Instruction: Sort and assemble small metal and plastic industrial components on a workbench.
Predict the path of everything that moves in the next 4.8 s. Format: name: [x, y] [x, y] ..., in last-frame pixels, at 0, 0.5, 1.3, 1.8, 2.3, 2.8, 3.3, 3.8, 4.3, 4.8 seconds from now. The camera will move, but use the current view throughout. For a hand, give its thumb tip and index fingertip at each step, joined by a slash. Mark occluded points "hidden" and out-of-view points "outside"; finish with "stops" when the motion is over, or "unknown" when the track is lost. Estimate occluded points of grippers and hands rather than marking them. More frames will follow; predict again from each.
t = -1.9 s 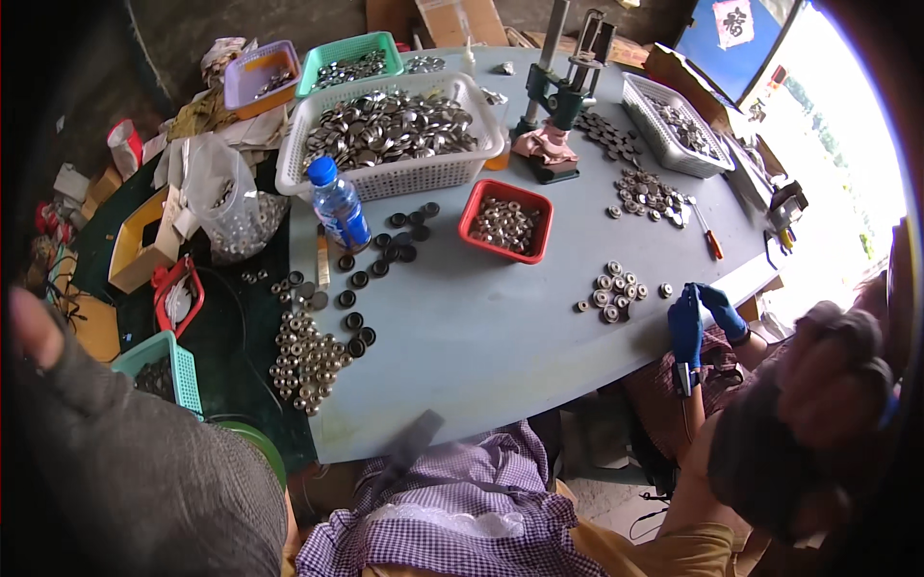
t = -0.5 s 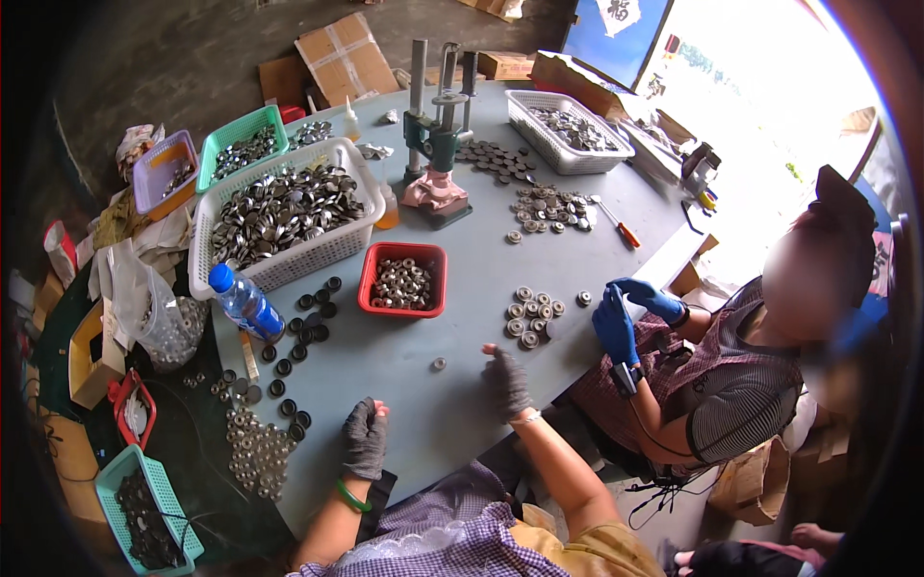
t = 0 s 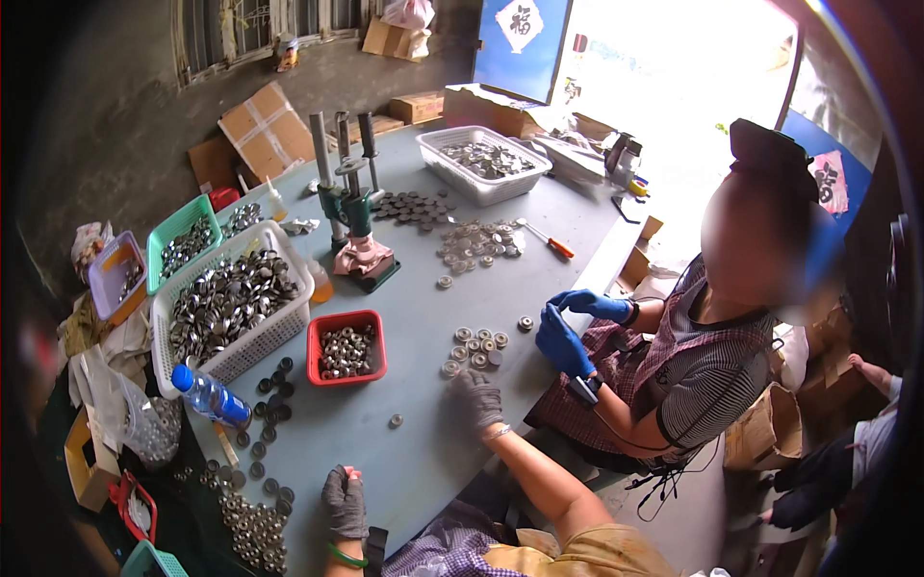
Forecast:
left hand: [353, 476]/[352, 471] [352, 475]/[351, 470] [352, 476]/[352, 472] [352, 473]/[352, 470] [355, 478]/[354, 474] [361, 495]/[356, 487] [293, 466]/[286, 471] [331, 459]/[307, 442] [315, 483]/[294, 487] [280, 510]/[258, 518]
right hand: [454, 390]/[459, 373] [453, 392]/[448, 380] [448, 394]/[447, 386] [453, 388]/[453, 381] [451, 414]/[442, 415] [416, 429]/[415, 427] [371, 441]/[366, 439] [393, 442]/[389, 440] stops

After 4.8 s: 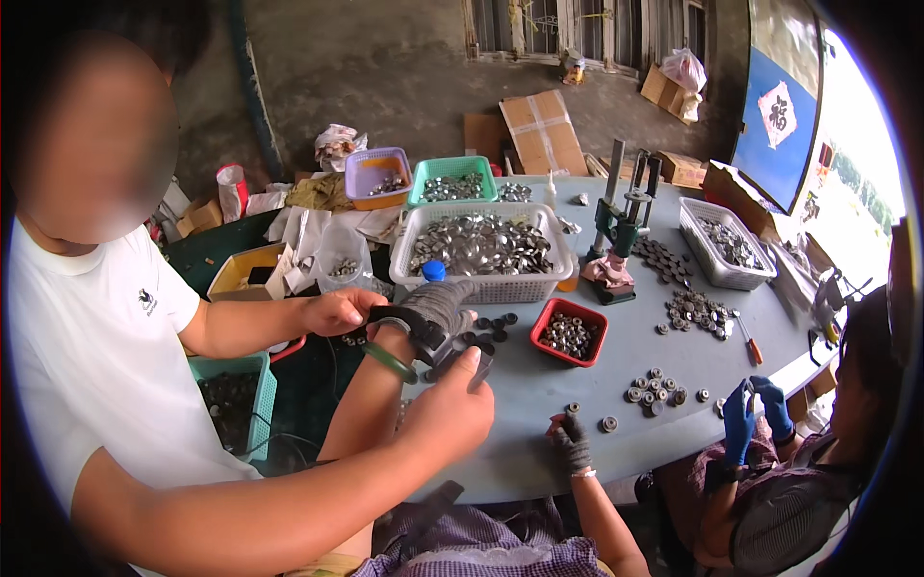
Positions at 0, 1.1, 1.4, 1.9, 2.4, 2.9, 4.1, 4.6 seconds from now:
left hand: [456, 402]/[443, 392] [451, 413]/[454, 396] [458, 444]/[456, 429] [439, 445]/[440, 431] [470, 386]/[474, 376] [494, 307]/[498, 306] [498, 369]/[501, 358] [503, 349]/[507, 344]
right hand: [555, 424]/[553, 419] [444, 361]/[438, 346] [442, 395]/[433, 378] [436, 430]/[423, 414] [488, 406]/[490, 398] [487, 439]/[488, 425] [434, 480]/[431, 461] [433, 491]/[424, 472]

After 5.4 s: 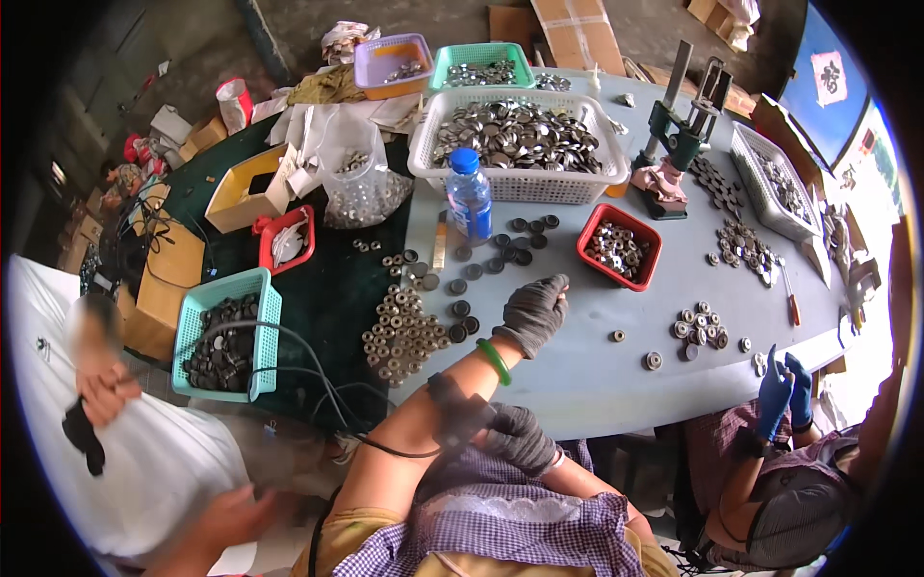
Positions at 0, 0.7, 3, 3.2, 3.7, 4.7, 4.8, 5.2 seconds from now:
left hand: [556, 292]/[560, 281] [558, 335]/[568, 319] [449, 387]/[451, 382] [470, 416]/[471, 410] [482, 406]/[481, 402] [472, 395]/[472, 389] [481, 401]/[482, 394] [482, 401]/[484, 388]
right hand: [473, 437]/[463, 420] [464, 399]/[459, 388] [778, 345]/[774, 336] [800, 349]/[795, 343] [828, 386]/[822, 373] [697, 304]/[724, 274] [707, 335]/[745, 330] [704, 352]/[732, 365]

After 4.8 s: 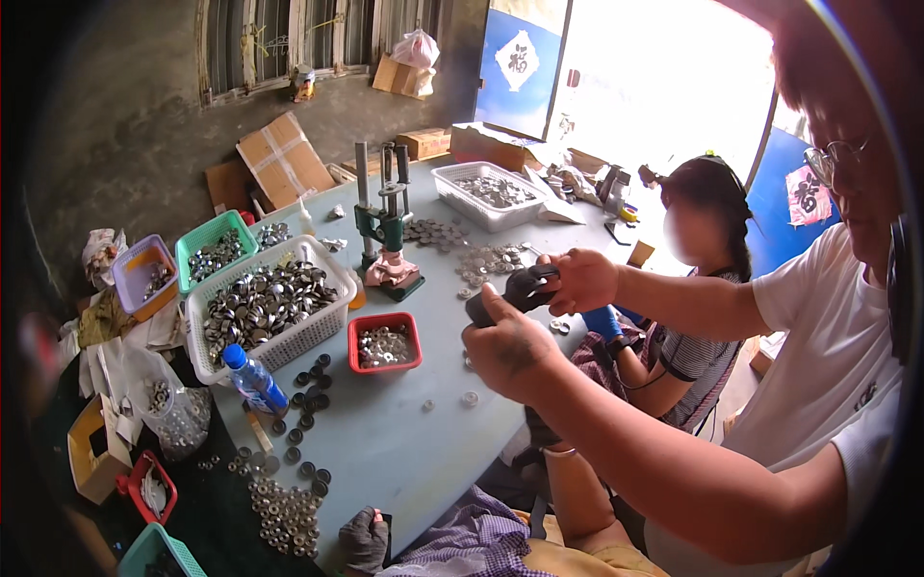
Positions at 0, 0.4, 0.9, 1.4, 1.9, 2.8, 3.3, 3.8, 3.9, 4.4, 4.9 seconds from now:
left hand: [377, 517]/[373, 512] [380, 518]/[373, 508] [381, 519]/[374, 510] [380, 519]/[373, 509] [507, 394]/[507, 371] [482, 449]/[479, 431] [484, 454]/[492, 425] [479, 424]/[480, 422] [481, 424]/[482, 425] [455, 434]/[449, 426] [482, 468]/[470, 456]
right hand: [471, 355]/[493, 330] [477, 366]/[503, 357] [503, 366]/[505, 365] [519, 387]/[524, 387] [512, 399]/[506, 398] [405, 325]/[398, 323] [409, 332]/[410, 324] [405, 382]/[398, 368] [396, 398]/[387, 384] [413, 343]/[408, 341] [398, 366]/[394, 366]

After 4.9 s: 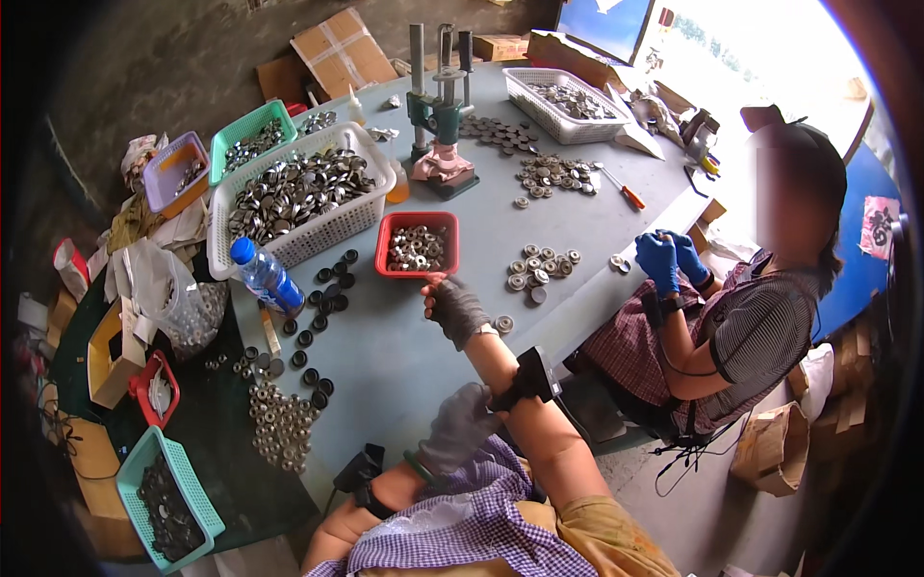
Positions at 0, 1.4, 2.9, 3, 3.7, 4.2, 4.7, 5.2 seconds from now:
left hand: [501, 415]/[491, 398] [431, 380]/[424, 361] unknown
right hand: [435, 276]/[431, 275] [481, 292]/[472, 289] [430, 337]/[430, 324] stops

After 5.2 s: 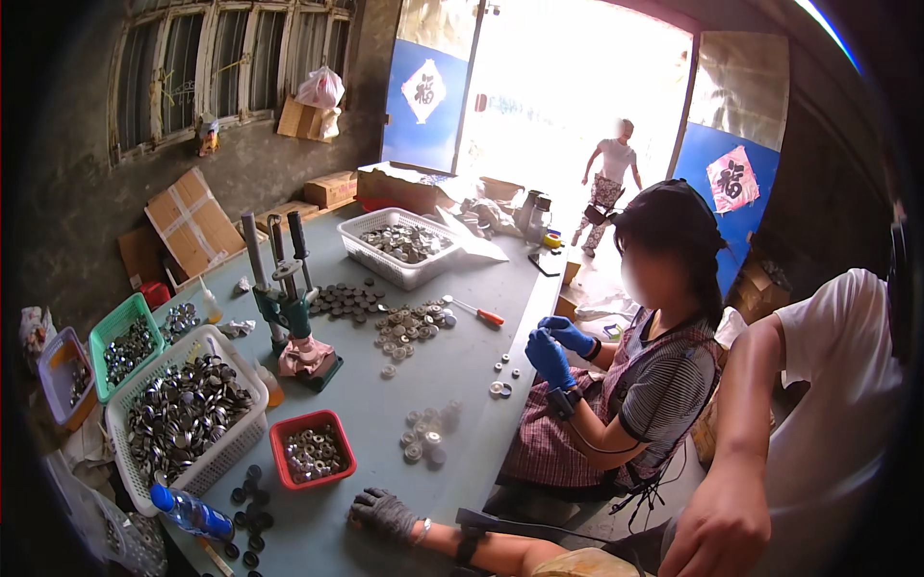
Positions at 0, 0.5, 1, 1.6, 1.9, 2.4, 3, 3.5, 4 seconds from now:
right hand: [361, 522]/[358, 514] [359, 517]/[359, 508] [355, 548]/[352, 537] outside outside outside/[360, 550] [391, 568]/[369, 548] [400, 552]/[382, 537] [384, 572]/[362, 553]

